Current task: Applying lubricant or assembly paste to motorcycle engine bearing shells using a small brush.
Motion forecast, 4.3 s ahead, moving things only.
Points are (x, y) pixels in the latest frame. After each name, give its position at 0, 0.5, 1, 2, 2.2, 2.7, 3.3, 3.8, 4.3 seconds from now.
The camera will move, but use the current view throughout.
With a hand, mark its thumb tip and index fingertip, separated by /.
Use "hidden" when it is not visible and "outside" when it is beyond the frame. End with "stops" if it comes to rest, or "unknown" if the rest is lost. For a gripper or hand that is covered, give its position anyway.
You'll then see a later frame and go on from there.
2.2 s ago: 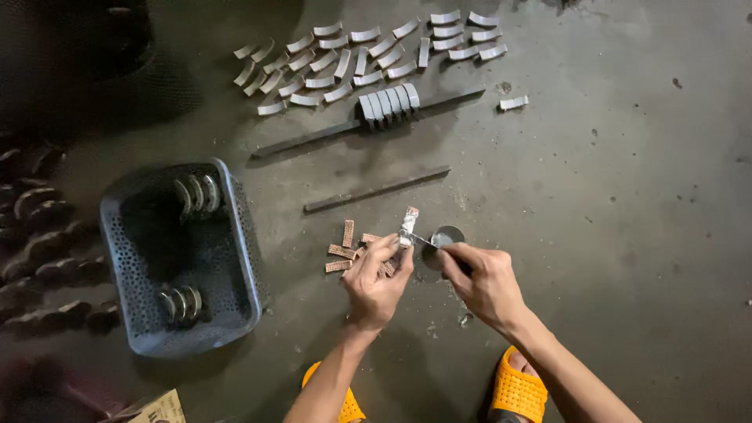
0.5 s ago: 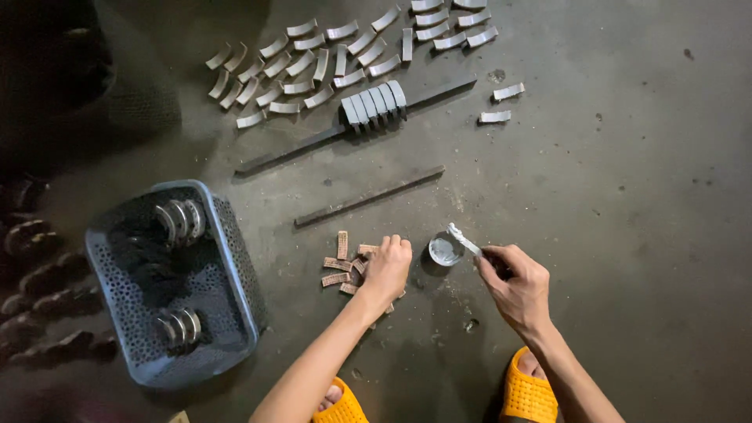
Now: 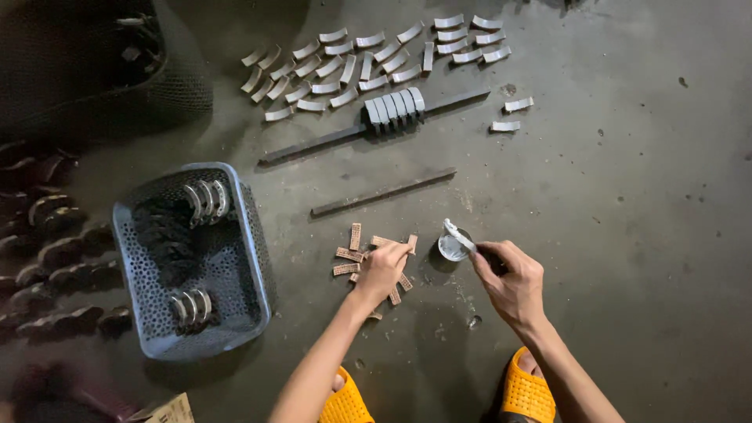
thin metal paste applicator: (463, 239) (457, 247) (444, 248) (458, 226) (470, 213) (437, 208) (434, 239) (439, 238) (429, 250)
curved bearing shell: hidden (408, 248) (408, 231) (425, 238) (419, 249) (430, 249) (408, 235) (420, 240) (471, 144)
left hand: (403, 256)/(413, 248) (403, 262)/(395, 257) (412, 252)/(400, 247) (424, 256)/(414, 249) (410, 251)/(412, 239) (430, 267)/(414, 248) (412, 254)/(400, 249) (418, 261)/(409, 261) (448, 160)/(445, 155)
right hand: (474, 252)/(477, 249) (466, 259)/(470, 257) (460, 263)/(454, 277) (473, 239)/(466, 245) (473, 237)/(472, 232) (438, 236)/(440, 230) (448, 253)/(443, 258) (455, 252)/(449, 255) (444, 267)/(440, 264)

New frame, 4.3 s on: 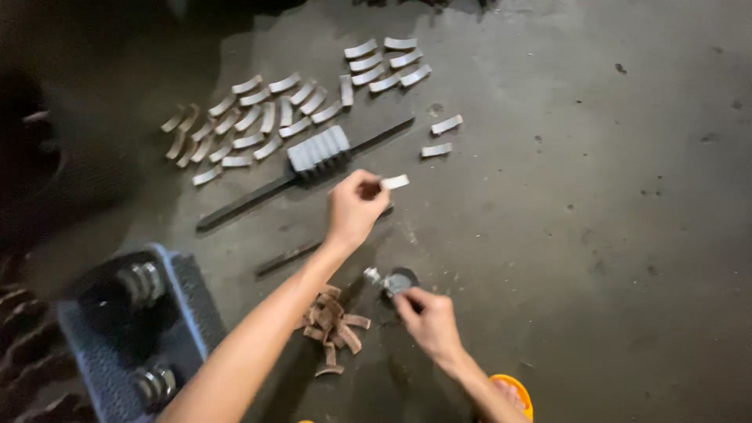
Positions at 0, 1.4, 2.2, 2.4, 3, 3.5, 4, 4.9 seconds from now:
thin metal paste applicator: (383, 284) (377, 271) (363, 293) (371, 278) (339, 275) (363, 281) (359, 299) (439, 241)
curved bearing shell: (394, 182) (447, 174) stops
curved bearing shell: hidden (308, 283) (320, 306) (326, 309) (328, 344) (323, 305) (306, 313) (397, 172)
left hand: (384, 192)/(381, 186) (306, 283)/(307, 270) (347, 310)/(332, 312) (347, 315)/(334, 313) (345, 302)/(360, 285) (349, 306)/(334, 302) (341, 306)/(327, 310) (388, 184)/(385, 174)
right hand: (400, 302)/(396, 298) (392, 293)/(386, 296) (379, 303)/(376, 307) (391, 288)/(386, 296) (351, 305)/(352, 293) (380, 300)/(376, 305) (375, 311)/(372, 316) (448, 260)/(440, 263)

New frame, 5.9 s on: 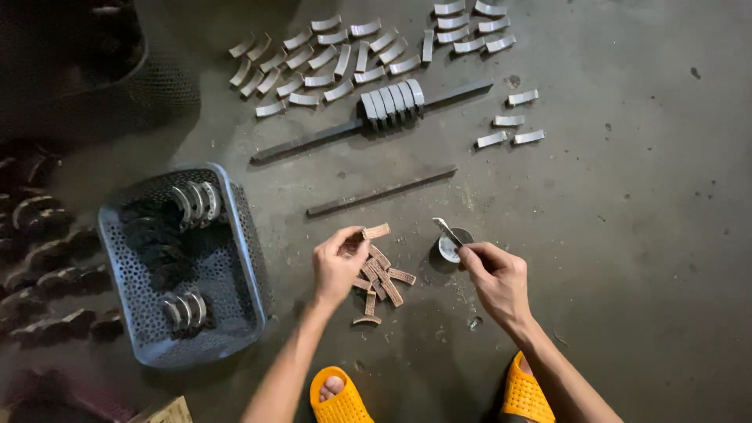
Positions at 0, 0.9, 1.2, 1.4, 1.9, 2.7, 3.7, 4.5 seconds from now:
thin metal paste applicator: (450, 234) (441, 237) (469, 217) (467, 208) (445, 207) (431, 233) (475, 221) (460, 225)
curved bearing shell: (376, 231) (422, 235) (420, 235) (416, 250) (437, 248) (419, 226) (454, 156) (517, 85)
left hand: (365, 244)/(361, 232) (421, 254)/(415, 253) (411, 248)/(403, 236) (403, 244)/(412, 232) (429, 263)/(420, 247) (418, 245)/(406, 240) (429, 179)/(424, 168) (398, 209)/(388, 210)
right hand: (463, 251)/(457, 252) (456, 247)/(450, 255) (481, 234)/(473, 240) (470, 237)/(468, 231) (449, 234)/(450, 226) (447, 248)/(446, 256) (485, 240)/(476, 243) (472, 242)/(466, 242)

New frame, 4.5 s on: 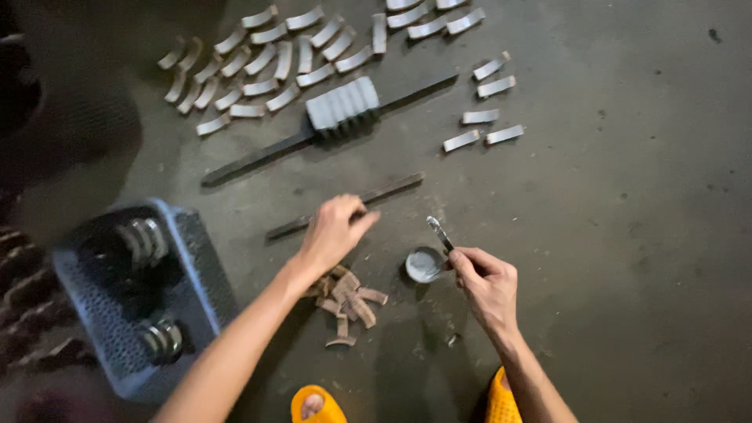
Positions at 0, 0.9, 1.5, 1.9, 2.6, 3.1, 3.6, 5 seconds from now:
thin metal paste applicator: (442, 235) (415, 265) (395, 274) (400, 277) (370, 255) (398, 232) (404, 252) (486, 235)
curved bearing shell: hidden (371, 256) (379, 263) (378, 267) (386, 289) (378, 258) (367, 256) (478, 147)
left hand: (374, 218)/(364, 219) (360, 268)/(360, 258) (378, 291)/(362, 296) (377, 294)/(365, 300) (374, 278)/(382, 250) (378, 287)/(364, 276) (364, 280)/(353, 283) (432, 214)/(407, 215)
right hand: (455, 254)/(449, 254) (426, 280)/(429, 274) (415, 290)/(418, 307) (415, 295)/(412, 297) (383, 290)/(383, 273) (416, 256)/(410, 264) (424, 273)/(423, 277) (499, 256)/(505, 238)

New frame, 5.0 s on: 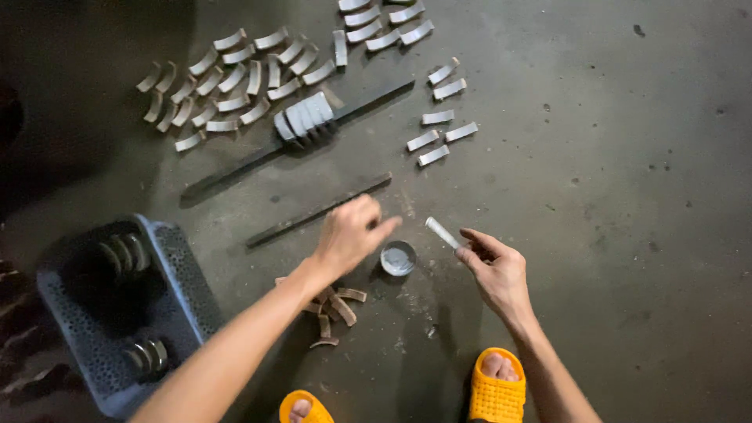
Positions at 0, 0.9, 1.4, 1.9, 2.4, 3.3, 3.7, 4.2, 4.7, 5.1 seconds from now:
thin metal paste applicator: (445, 235) (421, 260) (412, 268) (411, 275) (399, 282) (383, 267) (396, 244) (365, 232) (364, 249) (367, 263)
curved bearing shell: (278, 295) (278, 295) (278, 295) (279, 294) (317, 296) (318, 317) (323, 319) (330, 308) (295, 310) (284, 312)
left hand: (395, 221)/(373, 224) (403, 251)/(415, 232) (387, 280)/(362, 243) (283, 298)/(282, 288) (348, 299)/(332, 292) (359, 303)/(345, 304) (335, 288)/(337, 271) (369, 304)/(349, 281) (339, 291)/(325, 288) (333, 290)/(319, 294)
right hand: (459, 253)/(463, 236) (439, 261)/(446, 269) (424, 281)/(427, 275) (421, 288)/(425, 273) (415, 300)/(406, 304) (400, 280)/(393, 283) (401, 264)/(399, 261) (373, 261)/(376, 253) (381, 269)/(375, 277) (386, 278)/(381, 282)

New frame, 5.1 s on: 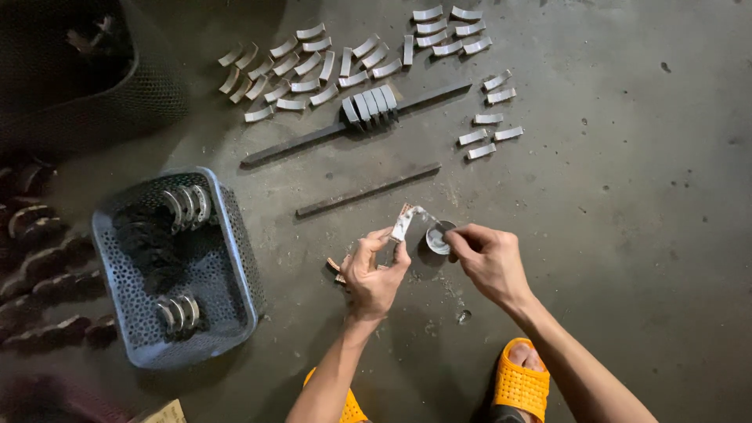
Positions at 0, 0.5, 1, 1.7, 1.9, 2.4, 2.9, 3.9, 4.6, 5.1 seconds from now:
thin metal paste applicator: (434, 222) (446, 216) (500, 197) (437, 220) (428, 227) (419, 233) (395, 250) (434, 212) (421, 210) (412, 238)
curved bearing shell: (402, 223) (433, 223) (477, 164) (472, 173) stops
curved bearing shell: (334, 264) (334, 264) (334, 264) (339, 273) (339, 267) (327, 255) (380, 239) (392, 254) (394, 233) (391, 230)
left hand: (402, 242)/(391, 243) (422, 247)/(412, 245) (461, 186)/(458, 176) (329, 269)/(342, 259) (330, 273)/(334, 273) (326, 264)/(323, 257) (388, 261)/(376, 260) (383, 254)/(381, 238) (399, 254)/(388, 245) (394, 249)/(383, 251)
right hand: (451, 237)/(444, 241) (463, 231)/(455, 235) (511, 215)/(503, 218) (450, 233)/(444, 239) (443, 241)/(436, 245) (434, 248)/(427, 252) (413, 265)/(409, 272) (439, 231)/(437, 227) (433, 225)/(427, 239) (433, 249)/(426, 253)

